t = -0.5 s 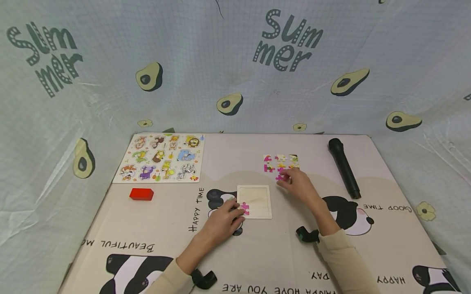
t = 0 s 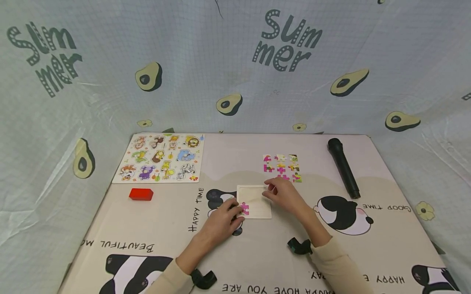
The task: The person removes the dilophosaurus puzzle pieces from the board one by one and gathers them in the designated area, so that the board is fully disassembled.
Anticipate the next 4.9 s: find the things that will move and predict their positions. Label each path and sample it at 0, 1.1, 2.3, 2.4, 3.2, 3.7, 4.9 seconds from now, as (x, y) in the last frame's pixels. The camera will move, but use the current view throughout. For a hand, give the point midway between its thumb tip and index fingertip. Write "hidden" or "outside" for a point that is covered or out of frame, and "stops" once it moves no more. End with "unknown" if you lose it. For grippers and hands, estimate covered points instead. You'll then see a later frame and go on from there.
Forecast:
pink and green puzzle piece: (244, 209) (244, 209) (244, 208) (244, 208) (252, 198) (264, 182) (270, 176)
right hand: (260, 190) (243, 211) (243, 209) (243, 209) (250, 200) (260, 184) (268, 181)

